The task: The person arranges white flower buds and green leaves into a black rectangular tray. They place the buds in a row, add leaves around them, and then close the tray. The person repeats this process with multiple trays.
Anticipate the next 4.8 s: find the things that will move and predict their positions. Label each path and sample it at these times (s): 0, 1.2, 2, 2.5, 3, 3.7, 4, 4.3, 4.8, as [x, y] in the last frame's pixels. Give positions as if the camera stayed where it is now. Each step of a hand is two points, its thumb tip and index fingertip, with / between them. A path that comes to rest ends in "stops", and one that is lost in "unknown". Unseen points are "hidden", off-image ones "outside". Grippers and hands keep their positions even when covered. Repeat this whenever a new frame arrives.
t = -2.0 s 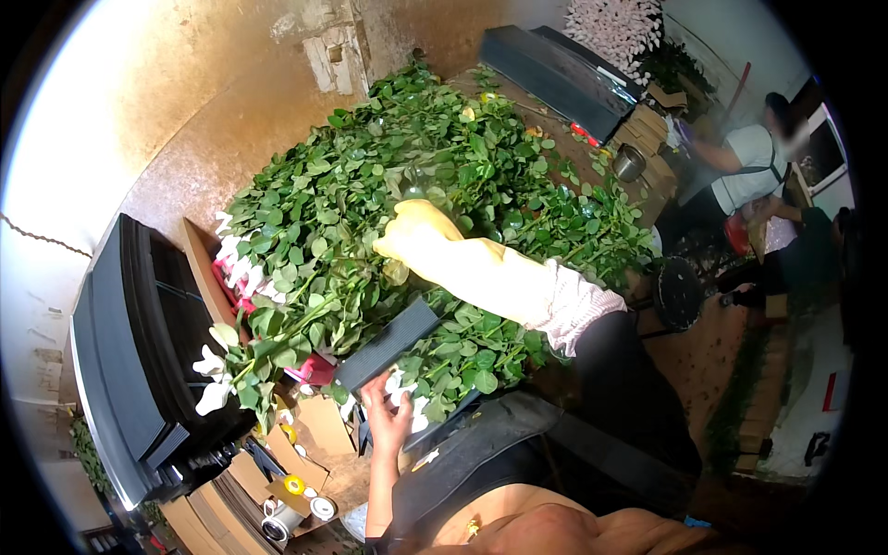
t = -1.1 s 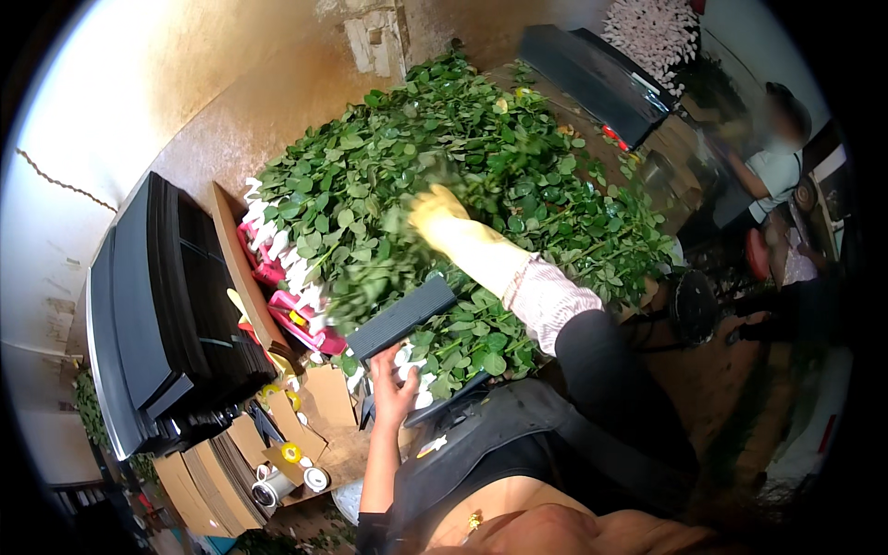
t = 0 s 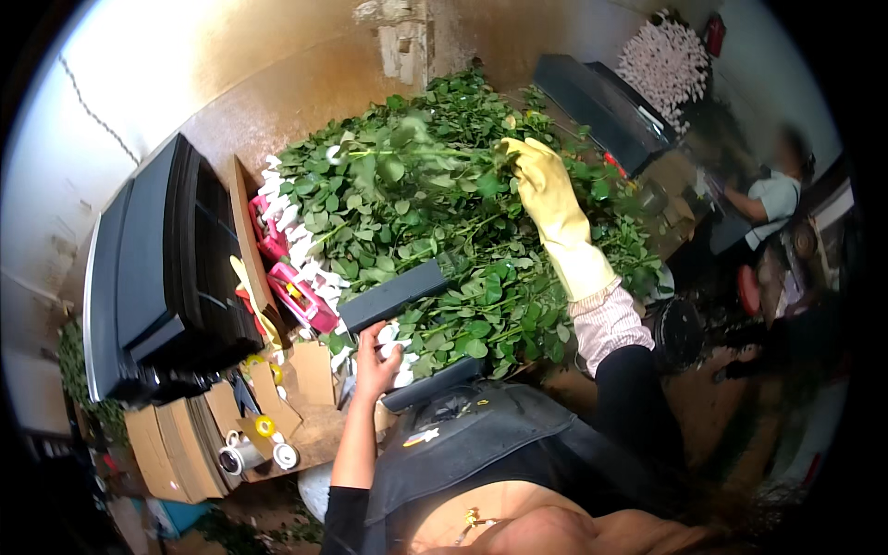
single long-stemmed rose: [423, 153] [493, 200] [472, 300] [423, 309] [440, 309] [426, 309] [428, 308] [420, 308] [420, 308]
white foam bud sleeves: hidden hidden hidden [406, 342] [376, 336] [369, 340] [360, 345] [386, 349] [358, 388]
left hand: [398, 347]/[382, 323] [403, 342]/[388, 317] [414, 336]/[399, 317] [412, 340]/[394, 319] [351, 350]/[360, 357] [376, 332]/[380, 340] [342, 350]/[352, 357] [395, 342]/[389, 352] [352, 367]/[347, 377]
right hand: [524, 169]/[508, 158] [558, 182]/[545, 173] [541, 279]/[522, 262] [419, 319]/[426, 308] [419, 318]/[420, 311] [416, 319]/[423, 307] [421, 321]/[431, 304] [432, 333]/[431, 304] [424, 338]/[417, 304]

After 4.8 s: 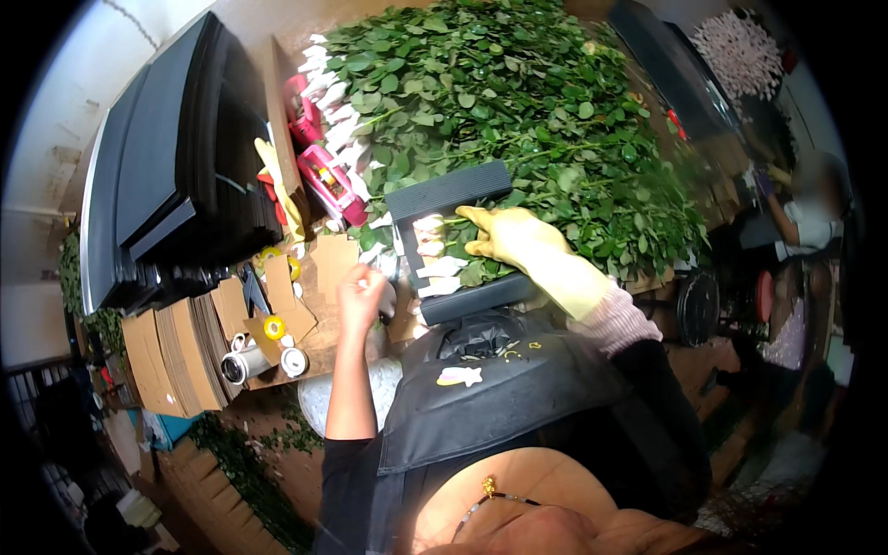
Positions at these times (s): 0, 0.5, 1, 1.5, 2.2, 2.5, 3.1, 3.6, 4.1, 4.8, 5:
white foam bud sleeves: [384, 294] [391, 292] [428, 318] [380, 367] hidden hidden hidden hidden hidden hidden hidden
left hand: [382, 270]/[374, 281] [370, 267]/[380, 274] [427, 272]/[433, 285] [363, 349]/[369, 354] [458, 284]/[418, 240] [461, 290]/[427, 242] [455, 279]/[428, 243] [449, 262]/[436, 248] [449, 257]/[428, 237] [444, 250]/[431, 241] [444, 248]/[432, 240]
right hand: [471, 247]/[466, 209] [476, 261]/[478, 246] [481, 276]/[477, 268] [504, 266]/[503, 256] [482, 271]/[482, 263] [468, 268]/[470, 251] [463, 268]/[468, 256] [460, 254]/[463, 248] [456, 246]/[461, 243] [460, 241]/[442, 220] [462, 239]/[444, 222]

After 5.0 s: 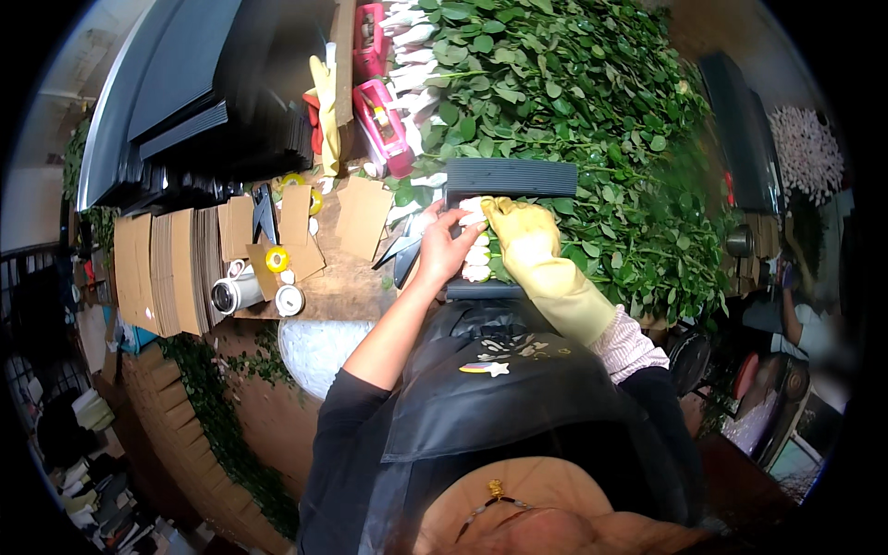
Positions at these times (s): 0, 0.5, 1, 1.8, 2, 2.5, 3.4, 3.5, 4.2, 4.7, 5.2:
small brown cardboard piece: [364, 216] [366, 206] [359, 205] [409, 226] [498, 240] [485, 236] [484, 203] [484, 203] hidden hidden hidden
dark metal stapler: [405, 262] [405, 262] [405, 262] [405, 262] [405, 262] [405, 262] [405, 262] [405, 262] [405, 262] [415, 238] [442, 248]
left hand: [481, 228]/[469, 215] [384, 240]/[348, 213] [371, 229]/[331, 209] [437, 255]/[379, 221] [459, 264]/[445, 237] [481, 271]/[489, 195] [478, 244]/[490, 229] [482, 268]/[502, 246] [496, 251]/[489, 247] [416, 265]/[395, 233] [427, 276]/[424, 245]
right hand: [504, 226]/[490, 202] [513, 256]/[503, 226] [507, 273]/[501, 254] [491, 272]/[487, 260] [517, 235]/[512, 247] [519, 245]/[527, 261] [506, 226]/[512, 208] [508, 223]/[514, 211] [499, 222]/[511, 218] [524, 250]/[501, 222] [526, 252]/[502, 226]

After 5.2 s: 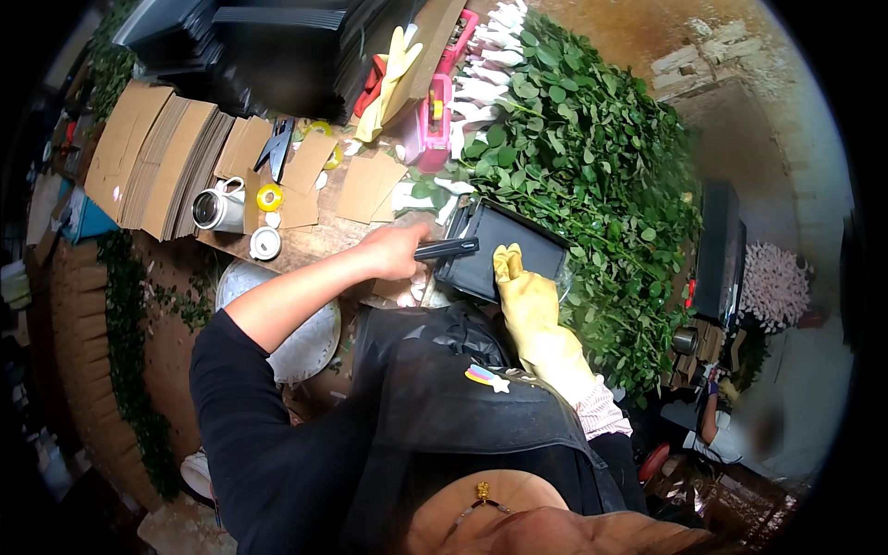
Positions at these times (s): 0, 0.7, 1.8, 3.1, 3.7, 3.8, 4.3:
dark metal stapler: [444, 250] [439, 251] [450, 205] [562, 319] [558, 314] [573, 312] [422, 229]
left hand: [418, 272]/[423, 242] [411, 267]/[413, 257] [438, 185]/[443, 182] [497, 297]/[525, 249] [506, 297]/[528, 256] [505, 299]/[519, 253] [415, 243]/[408, 200]
right hand: [515, 282]/[504, 252] [520, 278]/[507, 250] [511, 277]/[504, 254] [536, 339]/[555, 316] [538, 335]/[553, 316] [542, 333]/[560, 312] [546, 286]/[561, 261]

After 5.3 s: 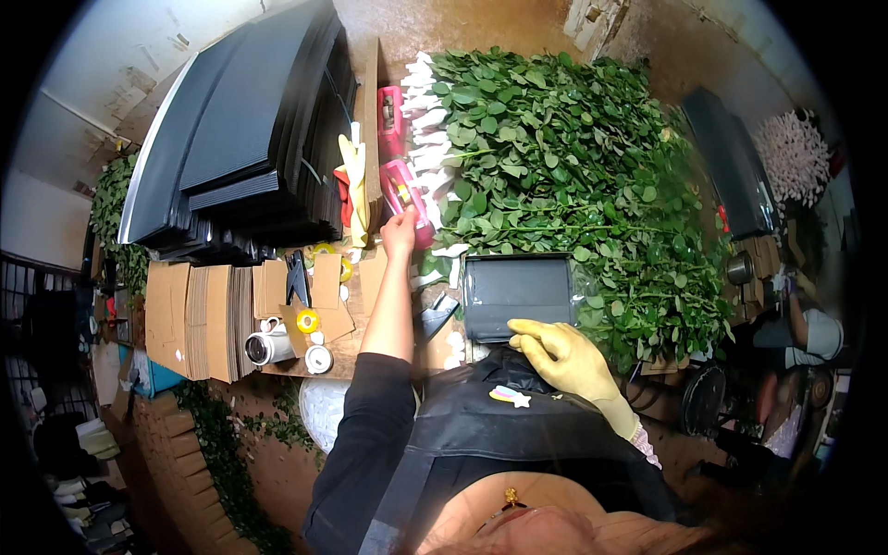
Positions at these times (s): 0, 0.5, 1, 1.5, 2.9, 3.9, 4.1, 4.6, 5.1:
left hand: [409, 208]/[410, 218] [438, 273]/[449, 282] [416, 234]/[424, 246] [487, 237]/[490, 229] [407, 200]/[406, 214] [475, 322]/[462, 340] [474, 316]/[478, 336] [528, 301]/[536, 287] [465, 295]/[474, 274]
right hand: [526, 343]/[519, 325] [465, 281]/[448, 292] [459, 302]/[456, 321] [550, 350]/[524, 358] [567, 374]/[565, 378] [570, 363]/[572, 364] [566, 362]/[569, 360] [564, 315]/[555, 302] [556, 313]/[542, 334]

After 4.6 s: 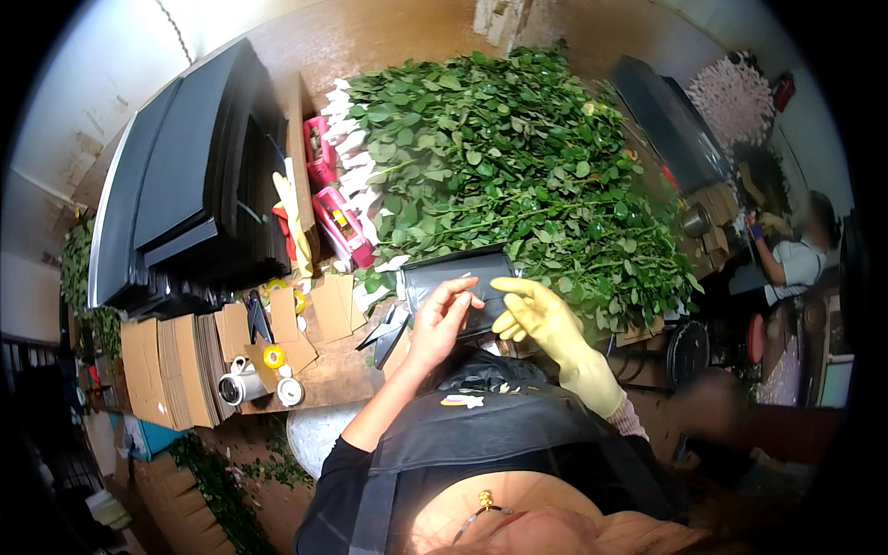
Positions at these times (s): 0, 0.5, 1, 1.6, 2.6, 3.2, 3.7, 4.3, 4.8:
black corrugated bouquet wrapper: [459, 291] [459, 291] [459, 291] [459, 291] [459, 291] [503, 297] [616, 443] [638, 540] [621, 517]
left hand: [468, 297]/[474, 282] [409, 304]/[413, 281] [448, 330]/[425, 287] [456, 337]/[450, 287] [361, 348]/[374, 352] [412, 262]/[465, 257] [626, 460]/[662, 433] [683, 541]/[698, 532] [680, 476]/[674, 487]
right hand: [504, 303]/[495, 292] [498, 303]/[489, 326] [448, 296]/[448, 316] [449, 304]/[455, 327] [405, 356]/[405, 336] [500, 406]/[512, 371] [640, 495]/[631, 476] [635, 545]/[633, 529] [625, 526]/[623, 510]

